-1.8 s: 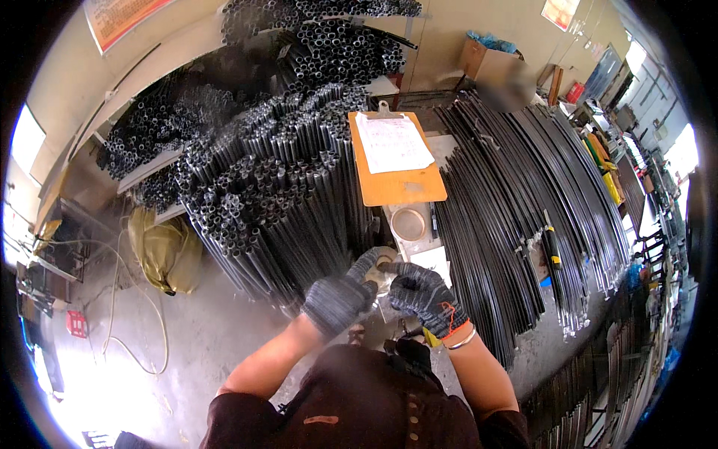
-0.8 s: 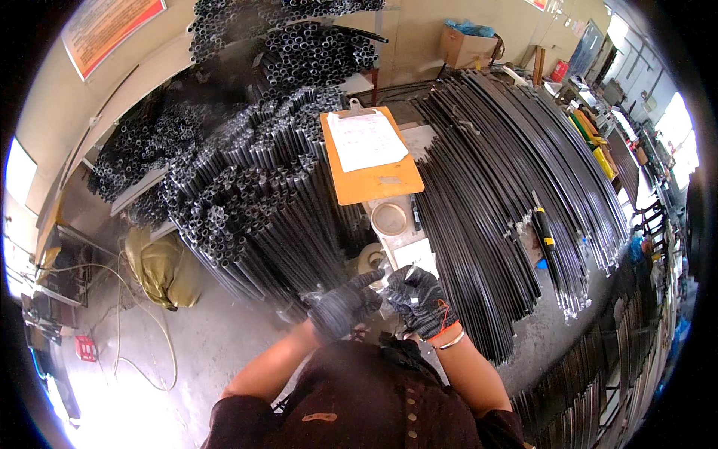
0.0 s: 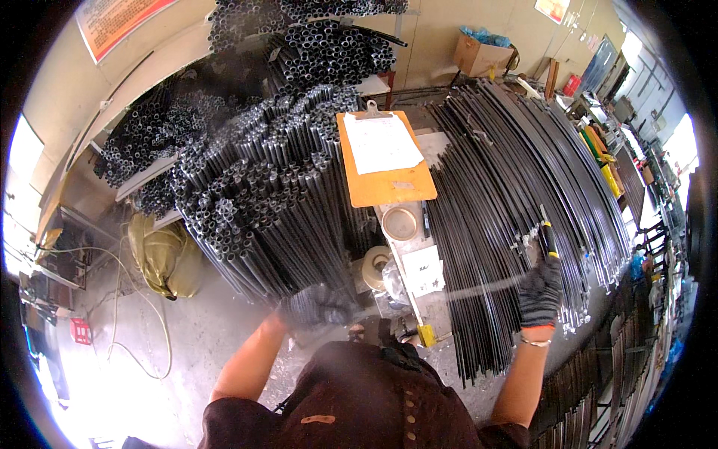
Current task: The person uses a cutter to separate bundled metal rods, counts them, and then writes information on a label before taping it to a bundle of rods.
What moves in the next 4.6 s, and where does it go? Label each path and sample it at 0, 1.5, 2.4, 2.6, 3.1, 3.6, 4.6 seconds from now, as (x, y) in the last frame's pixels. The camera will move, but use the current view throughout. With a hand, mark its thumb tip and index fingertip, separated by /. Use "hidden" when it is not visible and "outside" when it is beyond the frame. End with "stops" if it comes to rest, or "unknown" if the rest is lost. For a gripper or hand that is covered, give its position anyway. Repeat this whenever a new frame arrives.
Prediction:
white paper label with handwriting: (423, 271) (423, 271) (430, 272) (429, 271) (438, 271) (449, 270) (429, 291)
strip of clear tape: (466, 293) (430, 311) (439, 289) (437, 277) (440, 266) hidden hidden
left hand: (340, 318)/(347, 309) (424, 297)/(424, 283) (421, 264)/(417, 253) (420, 258)/(420, 248) (433, 260)/(433, 246) (440, 282)/(445, 267) (422, 273)/(428, 264)
right hand: (548, 258)/(548, 257) (447, 335)/(446, 325) (459, 314)/(461, 308) (452, 291)/(455, 285) (450, 279)/(453, 271) (447, 283)/(450, 275) (434, 293)/(439, 280)

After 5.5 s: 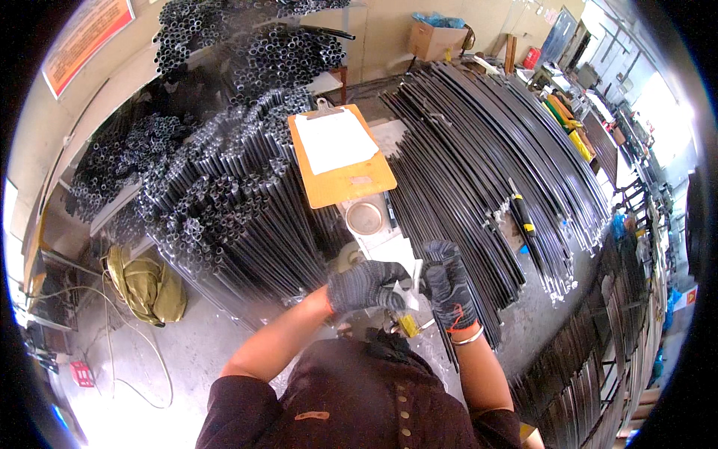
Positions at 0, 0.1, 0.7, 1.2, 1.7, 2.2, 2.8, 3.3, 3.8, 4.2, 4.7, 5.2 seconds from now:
white paper label with handwriting: (412, 283) (411, 293) (399, 269) (397, 271) (393, 274) (379, 272) (390, 270) (399, 268) (415, 242) (414, 252) (397, 230) hidden
left hand: (404, 296)/(405, 287) (398, 297)/(402, 286) (392, 276)/(398, 275) (384, 304)/(397, 297) (382, 280)/(385, 276) (384, 280)/(379, 263) (398, 284)/(402, 271) (393, 289)/(401, 287) (395, 283)/(400, 268) (386, 284)/(386, 262) (386, 253)/(389, 252) (365, 253)/(360, 250)
right hand: (425, 266)/(426, 256) (424, 269)/(427, 266) (404, 280)/(411, 272) (414, 277)/(407, 260) (390, 281)/(390, 266) (393, 281)/(393, 272) (409, 281)/(408, 272) (412, 278)/(409, 273) (401, 287)/(408, 273) (408, 297)/(408, 287) (442, 277)/(452, 247) (412, 282)/(406, 264)

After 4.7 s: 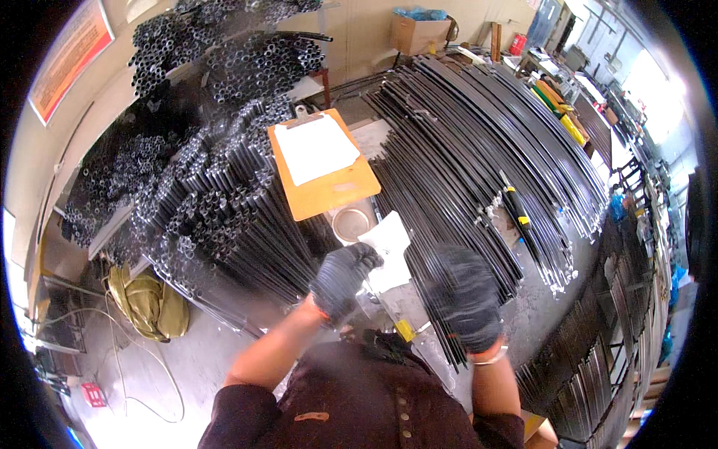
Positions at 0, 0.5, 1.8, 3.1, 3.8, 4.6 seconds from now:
white paper label with handwriting: (386, 238) hidden (388, 313) (418, 319) (425, 316) (436, 308)
bundle of thin black metal rods: (423, 260) (423, 260) (423, 260) (434, 267) (430, 271) (418, 241)
left hand: (376, 262)/(380, 261) (355, 263)/(350, 260) (388, 299)/(392, 286) (401, 323)/(404, 302) (405, 299)/(408, 297) (430, 295)/(429, 292)
right hand: (433, 284)/(442, 254) (405, 290)/(397, 272) (406, 340)/(391, 330) (435, 284)/(454, 270) (438, 282)/(457, 266) (439, 279)/(440, 276)

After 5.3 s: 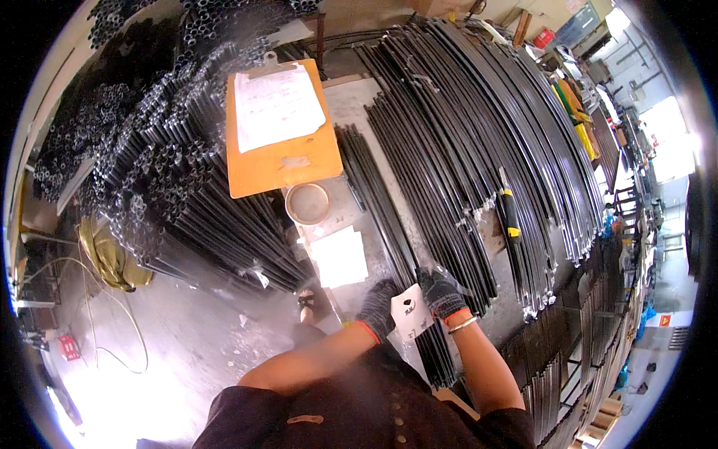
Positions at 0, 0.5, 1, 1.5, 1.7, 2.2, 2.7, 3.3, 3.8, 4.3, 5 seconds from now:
white paper label with handwriting: (412, 313) (458, 309) (456, 311) hidden hidden hidden hidden hidden hidden hidden hidden
bundle of thin black metal rods: (395, 245) (429, 253) (438, 235) (396, 226) (409, 233) (399, 236) (388, 245) stops
strip of clear tape: hidden hidden hidden (430, 249) (443, 244) (416, 248) (396, 271) (405, 279) (415, 276) (410, 288) (406, 278)
black marker pen: (355, 191) (352, 179) (349, 166) (356, 192) stops
left hand: (396, 282)/(404, 283) (421, 290)/(425, 286) (388, 216)/(384, 190) (409, 252)/(424, 225) (410, 243)/(417, 218) (421, 244)/(427, 233) (371, 266)/(370, 264) (397, 287)/(400, 273) (400, 279)/(399, 275) (404, 271)/(405, 279) (383, 272)/(370, 265)
right hand: (421, 285)/(419, 272) (435, 286)/(424, 298) (454, 277)/(448, 267) (420, 268)/(425, 251) (425, 260)/(424, 256) (420, 260)/(420, 235) (422, 279)/(418, 266) (414, 270)/(411, 263) (426, 262)/(438, 252) (418, 302)/(419, 292) (438, 273)/(437, 263)

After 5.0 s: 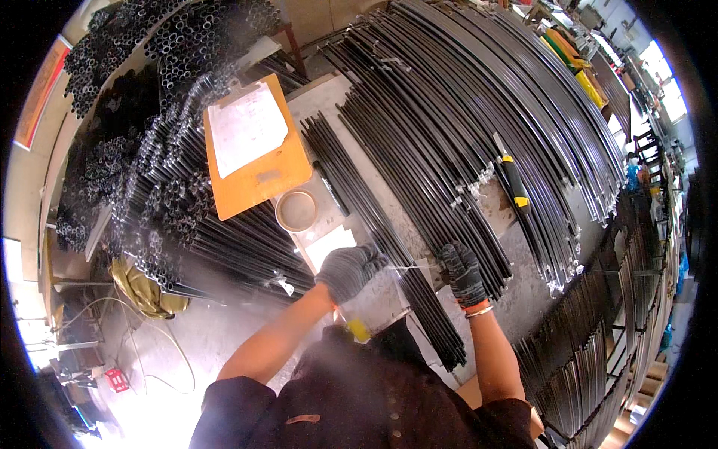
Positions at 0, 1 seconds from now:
left hand: (380, 266)/(368, 260) (396, 274)/(398, 274)
right hand: (444, 257)/(443, 246) (408, 272)/(397, 262)

